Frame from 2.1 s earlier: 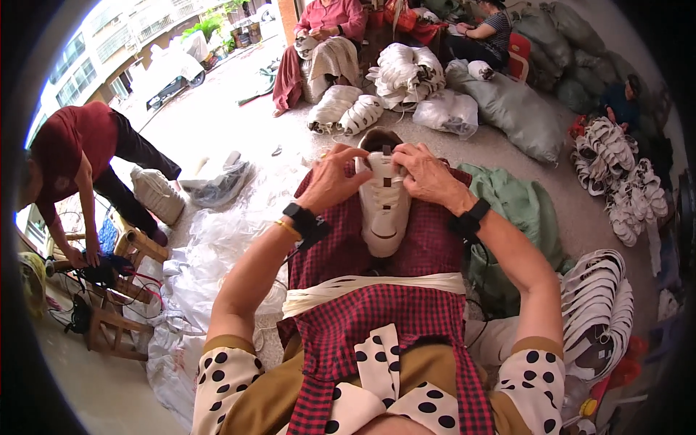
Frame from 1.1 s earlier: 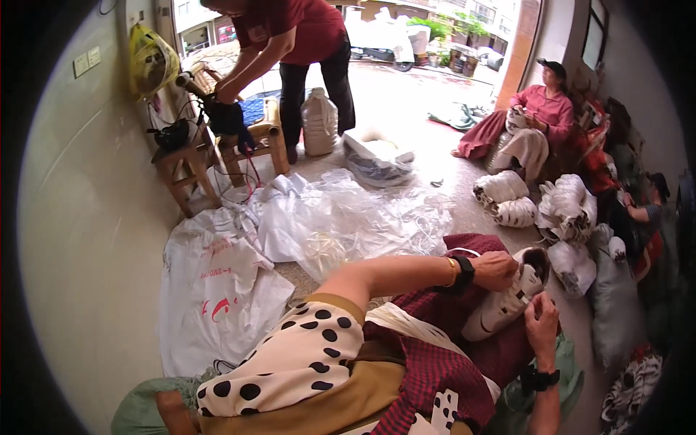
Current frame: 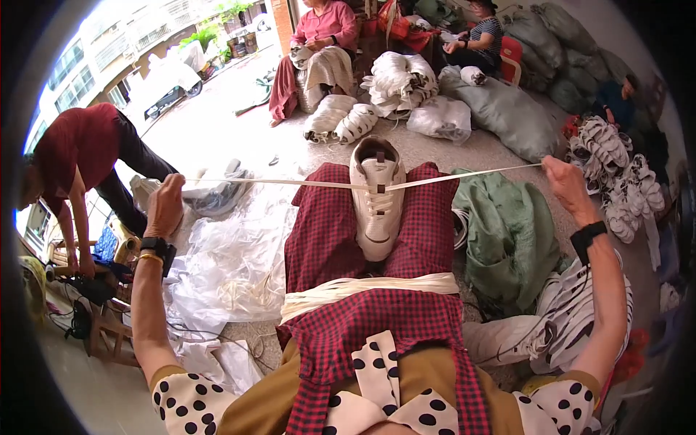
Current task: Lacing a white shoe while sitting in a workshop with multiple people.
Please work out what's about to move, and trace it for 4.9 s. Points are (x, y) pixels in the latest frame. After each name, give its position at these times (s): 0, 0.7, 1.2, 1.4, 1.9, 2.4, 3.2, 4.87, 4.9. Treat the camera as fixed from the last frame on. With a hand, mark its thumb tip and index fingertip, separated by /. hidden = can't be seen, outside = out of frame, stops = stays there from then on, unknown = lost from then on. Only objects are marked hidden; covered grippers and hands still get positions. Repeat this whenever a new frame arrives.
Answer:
left hand: (178, 184)/(181, 181) (288, 167)/(299, 151) (353, 197)/(354, 194) (350, 190)/(353, 187) (354, 192)/(354, 190) (355, 184)/(354, 183) (355, 189)/(358, 188) (384, 153)/(391, 162) (380, 154)/(387, 162)
right hand: (550, 169)/(547, 165) (439, 167)/(436, 168) (405, 189)/(411, 188) (404, 186)/(409, 186) (397, 188)/(404, 187) (397, 186)/(400, 184) (396, 187)/(400, 178) (401, 146)/(393, 154) (399, 147)/(392, 155)

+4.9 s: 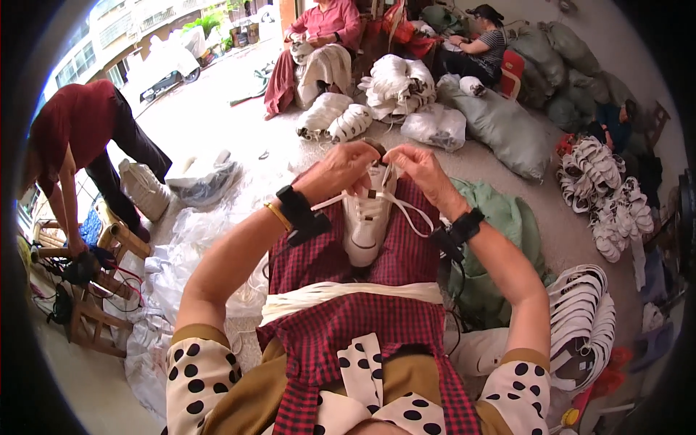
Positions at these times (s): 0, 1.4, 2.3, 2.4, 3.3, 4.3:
left hand: (373, 158)/(379, 166) (297, 166)/(295, 154) (338, 187)/(339, 184) (338, 187)/(337, 186) (337, 173)/(333, 177) (338, 173)/(334, 177)
right hand: (393, 152)/(385, 160) (433, 183)/(427, 171) (402, 195)/(401, 186) (400, 196)/(399, 186) (405, 172)/(403, 169) (436, 184)/(432, 177)

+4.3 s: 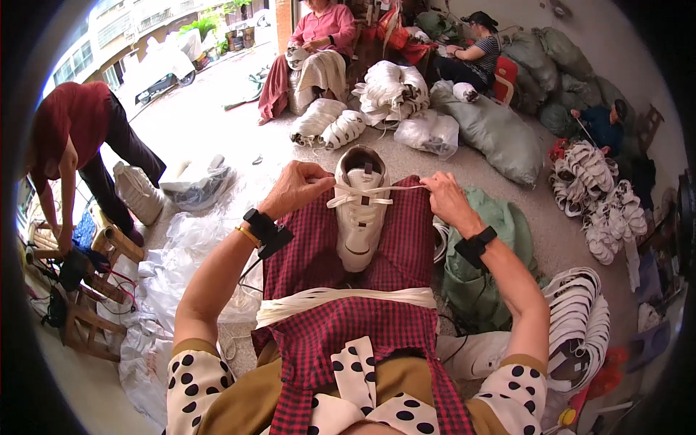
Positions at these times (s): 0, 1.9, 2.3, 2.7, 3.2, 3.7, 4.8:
left hand: (332, 177)/(328, 181) (368, 155)/(357, 157) (326, 177)/(320, 179) (300, 194)/(306, 178) (246, 193)/(252, 187) (354, 172)/(363, 169) (343, 170)/(346, 170)
right hand: (429, 187)/(424, 180) (372, 186)/(368, 176) (425, 175)/(428, 171) (456, 182)/(457, 179) (480, 167)/(478, 157) (385, 187)/(390, 185) (382, 187)/(382, 187)

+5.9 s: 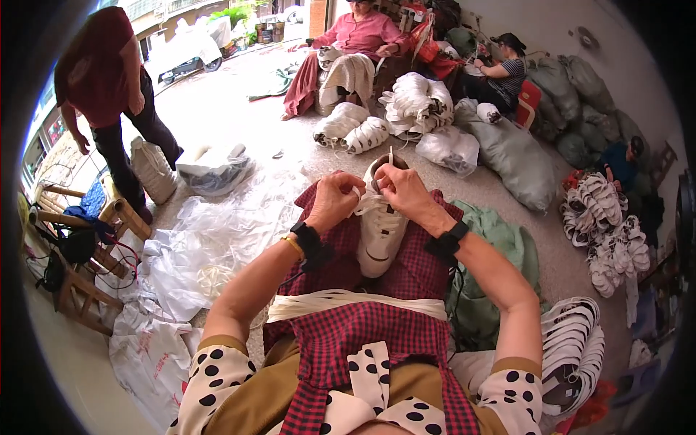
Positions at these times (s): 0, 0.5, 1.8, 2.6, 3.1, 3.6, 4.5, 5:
white sneaker upper: (382, 223) (382, 224) (382, 219) (412, 206) (380, 218) (457, 194) (445, 202) (412, 218)
white shoelace: (376, 202) (378, 203) (383, 201) (428, 187) (374, 203) (491, 187) (487, 196) (446, 216)
white laced sneaker upper: hidden hidden hidden (370, 228) (376, 229) (381, 231) (385, 233) (362, 223)
left hand: (359, 192)/(362, 191) (361, 192)/(363, 189) (352, 193)/(354, 183) (370, 168)/(369, 170) (357, 146)/(361, 165) (391, 181)/(378, 185) (373, 172)/(376, 169) (384, 177)/(380, 182)
right hand: (386, 184)/(381, 177) (381, 192)/(377, 181) (409, 187)/(411, 172) (444, 169)/(434, 168) (383, 190)/(389, 183) (475, 189)/(466, 177) (465, 188)/(464, 176) (441, 192)/(440, 181)

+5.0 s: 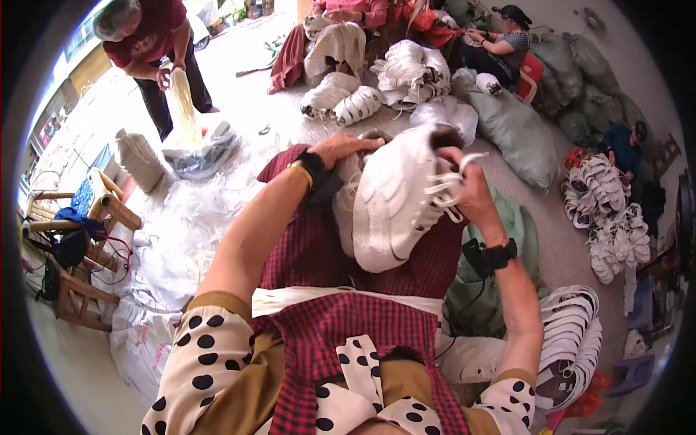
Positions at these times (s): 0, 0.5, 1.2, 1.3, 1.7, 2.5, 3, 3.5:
white sneaker upper: (400, 198) (376, 192) (392, 162) (422, 159) (493, 257) (417, 315) (424, 312) (426, 311)
white shoelace: (439, 196) (396, 194) (422, 180) (462, 168) (511, 266) (417, 326) (431, 321) (425, 324)
left hand: (372, 151)/(367, 156) (365, 145)/(374, 153) (356, 82)/(382, 96) (356, 60)/(392, 84) (339, 146)/(350, 148) (369, 173)/(373, 167) (354, 164)/(350, 161) (370, 167)/(363, 168)
right hand: (433, 169)/(432, 157) (412, 172)/(411, 159) (425, 169)/(414, 136) (482, 155)/(473, 117) (510, 264)/(517, 256) (419, 308)/(418, 298) (435, 316)/(436, 308) (431, 313)/(432, 302)

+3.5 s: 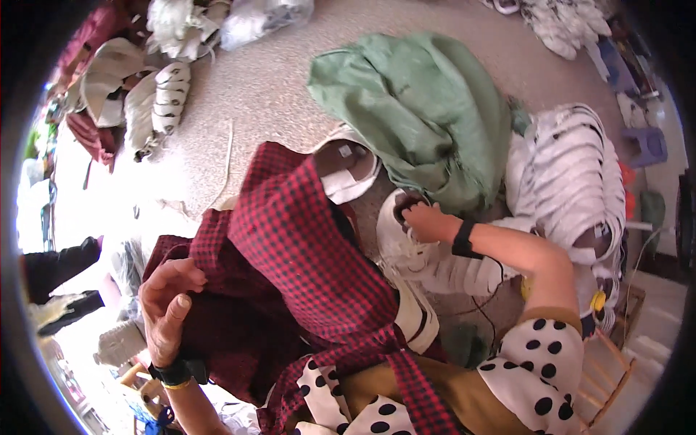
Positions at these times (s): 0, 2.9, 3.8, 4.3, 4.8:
white unlaced sneaker upper: (346, 165) (232, 235) (233, 251) (225, 275) (221, 331)
left hand: (186, 302)/(190, 264) (227, 301)/(181, 271) (163, 246)/(164, 231) (159, 264)/(136, 233) (221, 339)/(211, 321)
right hand: (411, 231)/(403, 218) (222, 182)/(201, 158) (213, 211)/(184, 176) (198, 232)/(178, 197) (324, 334)/(316, 322)

